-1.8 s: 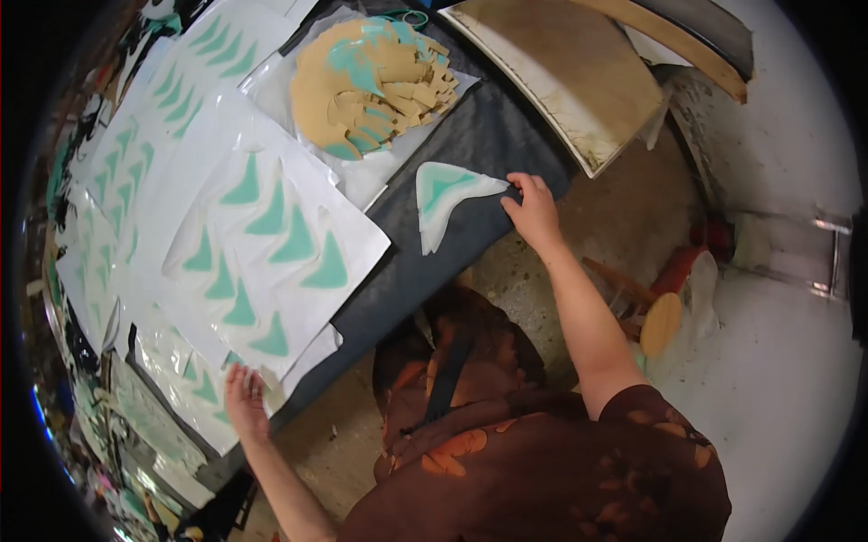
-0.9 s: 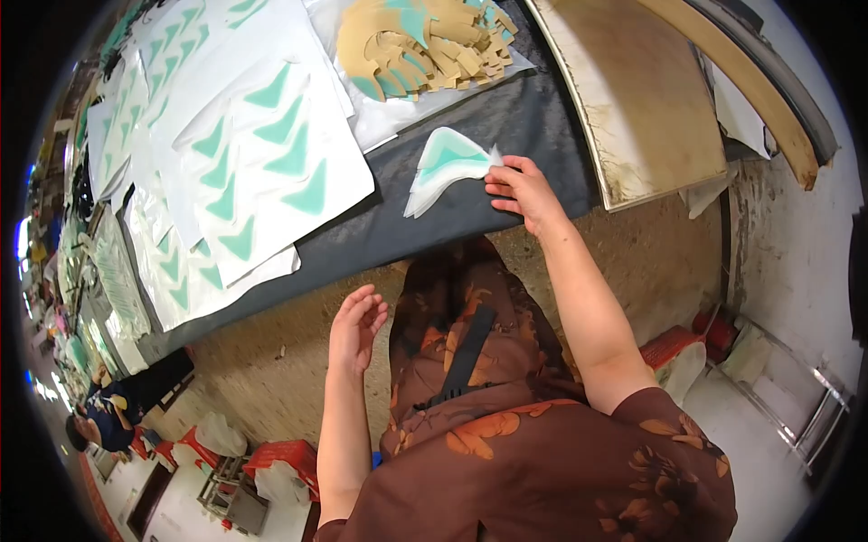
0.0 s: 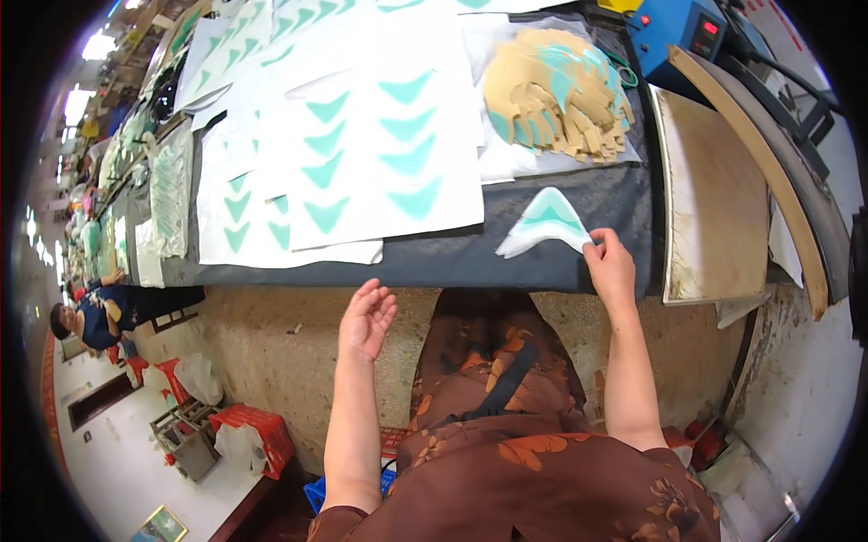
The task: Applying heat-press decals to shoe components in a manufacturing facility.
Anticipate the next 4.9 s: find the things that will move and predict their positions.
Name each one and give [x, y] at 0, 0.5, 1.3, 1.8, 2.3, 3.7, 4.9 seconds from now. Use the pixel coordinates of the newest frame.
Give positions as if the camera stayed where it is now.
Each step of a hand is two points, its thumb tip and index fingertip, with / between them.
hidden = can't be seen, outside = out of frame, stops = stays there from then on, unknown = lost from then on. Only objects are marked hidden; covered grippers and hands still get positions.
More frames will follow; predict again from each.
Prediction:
large white glossy release sheet: [373, 51] [373, 51] [324, 53] [325, 51] [237, 43] [116, 214] [505, 66]
white sheet with eight green chevrons: [380, 152] [380, 152] [381, 155] [380, 151] [378, 145] [355, 154] [355, 154]
green chevron piece with translucent border: hidden hidden hidden hidden [206, 95] [95, 289] [484, 97]
green chevron piece with translucent border: hidden hidden hidden hidden [223, 55] [92, 246] [482, 59]
left hand: [375, 292]/[376, 281] [304, 263]/[303, 259] [263, 168]/[267, 171] [252, 127]/[256, 127] [139, 75]/[142, 78] [53, 321]/[61, 317] [278, 81]/[285, 86]
right hand: [590, 246]/[601, 233] [494, 202]/[500, 196] [492, 181]/[488, 183] [490, 179]/[486, 176] [485, 175]/[482, 174] [209, 156]/[202, 170] [583, 10]/[597, 4]

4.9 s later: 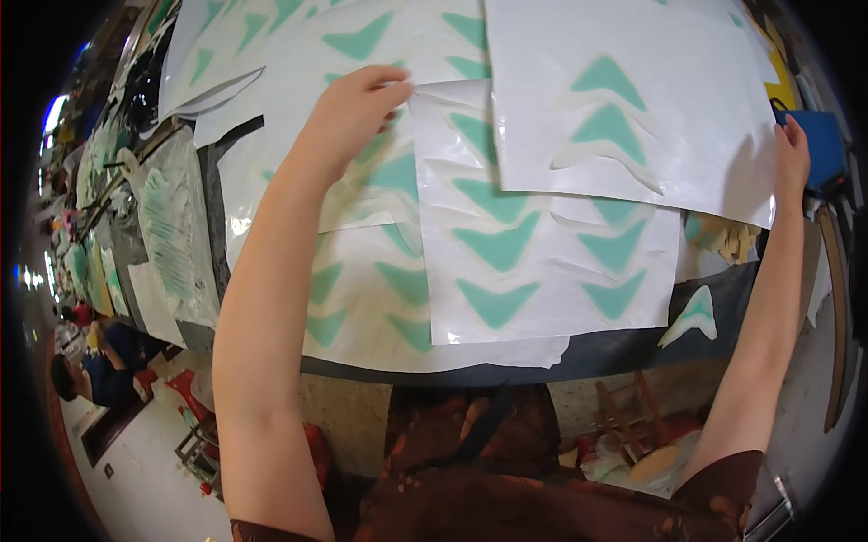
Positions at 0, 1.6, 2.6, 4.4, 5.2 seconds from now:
large white glossy release sheet: [631, 95] [582, 89] stops
bunch of green chevron pieces: [396, 176] [393, 179] [376, 187] [324, 281] [346, 287]
left hand: [397, 87]/[396, 92] [354, 207]/[334, 199] [368, 219]/[359, 203] [296, 290]/[337, 255] [341, 317]/[348, 272]
right hand: [770, 120]/[776, 112] [374, 223]/[384, 195] [393, 198]/[395, 194] [400, 296]/[364, 271] [390, 245]/[395, 218]

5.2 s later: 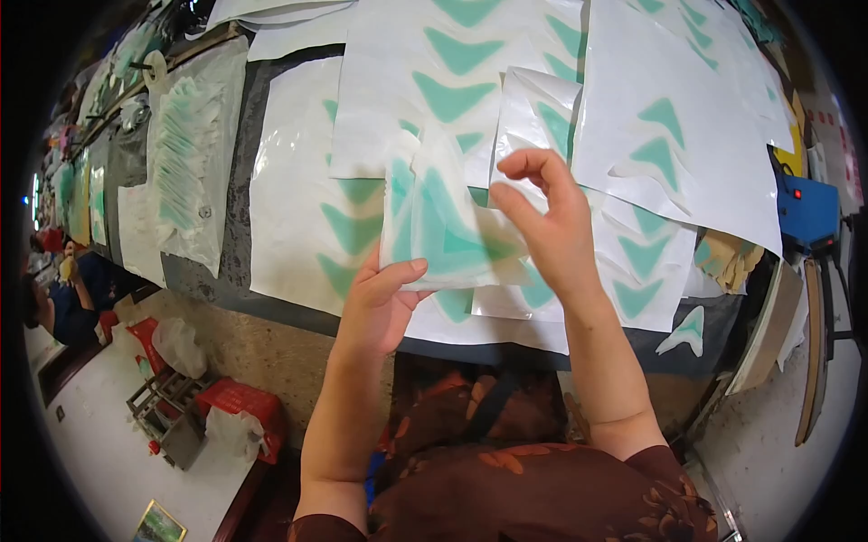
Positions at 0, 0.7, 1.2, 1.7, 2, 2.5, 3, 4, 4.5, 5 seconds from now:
bunch of green chevron pieces: [441, 224] [427, 221] [437, 206] [402, 217] [402, 224] [405, 230] [409, 247] [302, 257] [211, 260] [186, 269]
left hand: [414, 258]/[419, 216] [408, 265]/[410, 205] [427, 267]/[425, 212] [401, 267]/[396, 211] [385, 269]/[380, 218] [411, 268]/[393, 234] [400, 248]/[402, 246] [294, 278]/[297, 278] [214, 279]/[216, 281] [180, 290]/[181, 291]
right hand: [498, 193]/[506, 170] [456, 277]/[458, 250] [461, 265]/[461, 257] [450, 249]/[454, 241] [512, 179]/[508, 181] [423, 257]/[429, 244] [413, 268]/[415, 236] [370, 202]/[366, 192] [221, 283]/[217, 261] [198, 247]/[195, 239]

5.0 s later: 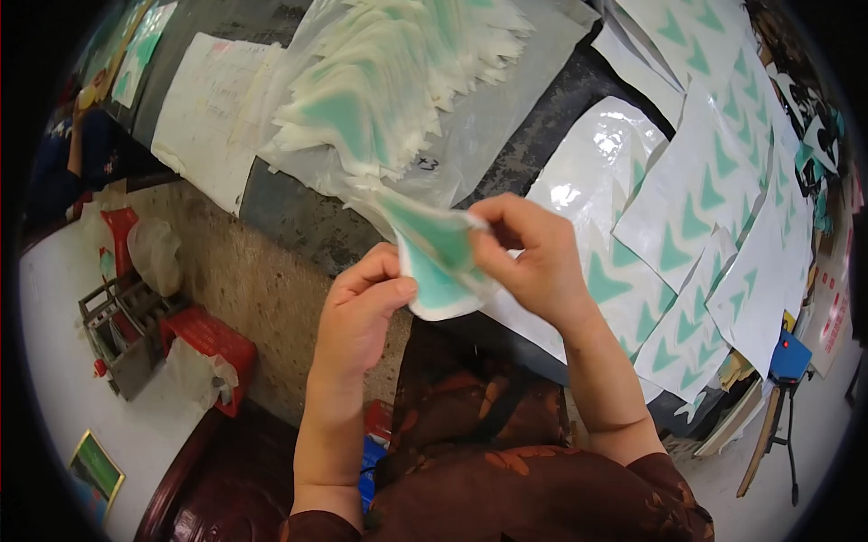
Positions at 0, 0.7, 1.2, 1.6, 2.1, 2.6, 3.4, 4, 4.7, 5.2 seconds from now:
large white glossy release sheet: [753, 278] [753, 278] [753, 278] [753, 278] [753, 278] [753, 278] [754, 310] [749, 299] stops
bunch of green chevron pieces: [434, 255] [340, 226] [312, 149] [341, 111] hidden hidden hidden hidden hidden hidden
left hand: [403, 282]/[407, 284] [332, 247]/[346, 239] [296, 214]/[296, 193] [329, 192]/[325, 170] [529, 213]/[530, 201] [712, 282]/[700, 268] [766, 285]/[762, 285] [759, 266]/[758, 262] [746, 273]/[736, 266] [739, 296]/[733, 274]
right hand: [479, 236]/[475, 219] [377, 270]/[360, 234] [330, 124]/[333, 119] [380, 125]/[377, 96] [699, 305]/[704, 295] [753, 277]/[757, 268] [719, 350]/[719, 336] [736, 346]/[735, 336] [712, 413]/[715, 410] [750, 309]/[752, 299]

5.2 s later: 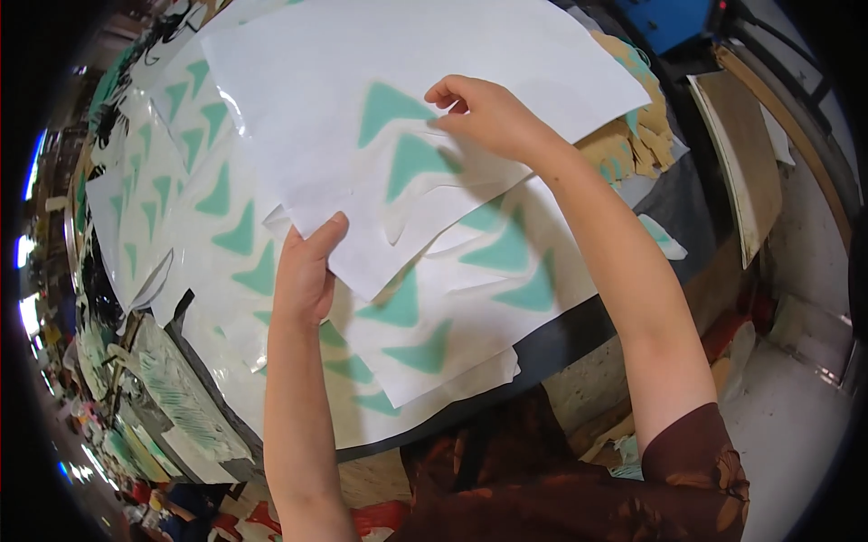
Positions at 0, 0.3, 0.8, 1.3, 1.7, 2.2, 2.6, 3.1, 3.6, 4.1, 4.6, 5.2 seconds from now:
large white glossy release sheet: [414, 115] [423, 124] [420, 123] [420, 124] [443, 125] [431, 113] stops
green chevron piece with translucent border: [418, 160] [405, 175] [407, 164] [426, 147] [459, 142] [410, 165] [424, 186] [428, 175] [437, 133] [411, 228] [386, 274] [378, 329]
green chevron piece with translucent border: [388, 107] [376, 124] [379, 120] [380, 122] [397, 125] [397, 127] [397, 127] [394, 131] [388, 129] [373, 166] [357, 214] [338, 267]
left hand: [339, 215]/[335, 195] [329, 216]/[335, 203] [329, 215]/[334, 199] [335, 221]/[337, 211] [342, 220]/[341, 210] [359, 175]/[388, 191] [391, 188]/[396, 188] [388, 186]/[404, 181] [391, 193]/[404, 177] [307, 190]/[381, 167] [336, 222]/[349, 205] [319, 278]/[327, 257]
right hand: [444, 121]/[435, 106] [420, 158]/[408, 146] [400, 230]/[400, 208] [462, 130]/[452, 128] [515, 96]/[496, 92] [398, 216]/[397, 206] [475, 132]/[484, 123] [450, 141]/[453, 146] [431, 115]/[426, 113] [453, 204]/[426, 189] [419, 271]/[416, 256] [408, 318]/[403, 304]

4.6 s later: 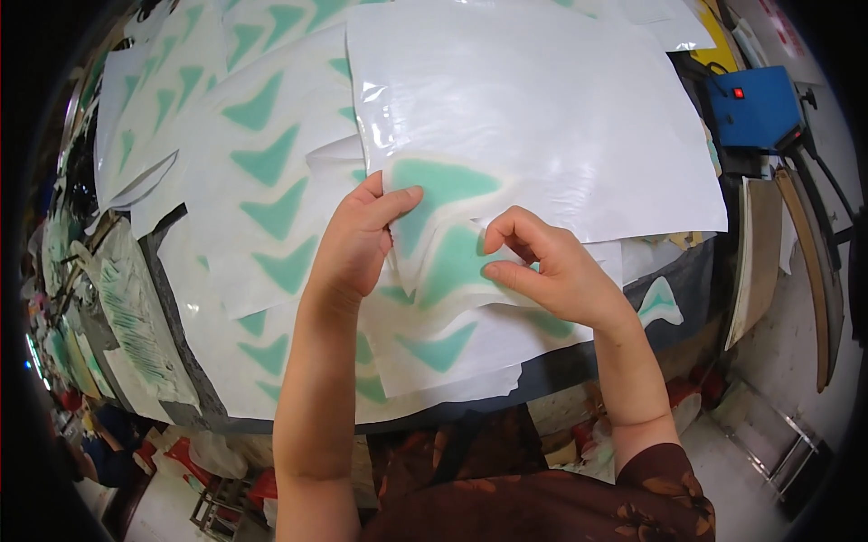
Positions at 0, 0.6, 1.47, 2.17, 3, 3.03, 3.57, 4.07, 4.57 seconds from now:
green chevron piece with translucent border: [454, 264] [436, 323] [297, 348] [199, 379] [146, 377] [146, 377] [146, 377] hidden hidden
green chevron piece with translucent border: [434, 187] [396, 238] [253, 316] [194, 373] [145, 373] [145, 373] [145, 373] hidden hidden
left hand: [414, 188]/[427, 174] [377, 245]/[387, 222] [253, 333]/[269, 308] [181, 381]/[193, 366] [137, 381]/[137, 372] [134, 377]/[133, 368] [159, 351]/[157, 337] [195, 358]/[196, 351] [383, 298]/[390, 282]
right hand: [495, 274]/[496, 257] [475, 321]/[476, 306] [299, 374]/[283, 333] [193, 386]/[180, 359] [234, 383]/[230, 363] [235, 382]/[232, 363] [262, 389]/[261, 369] [526, 237]/[547, 218] [611, 208]/[607, 206]

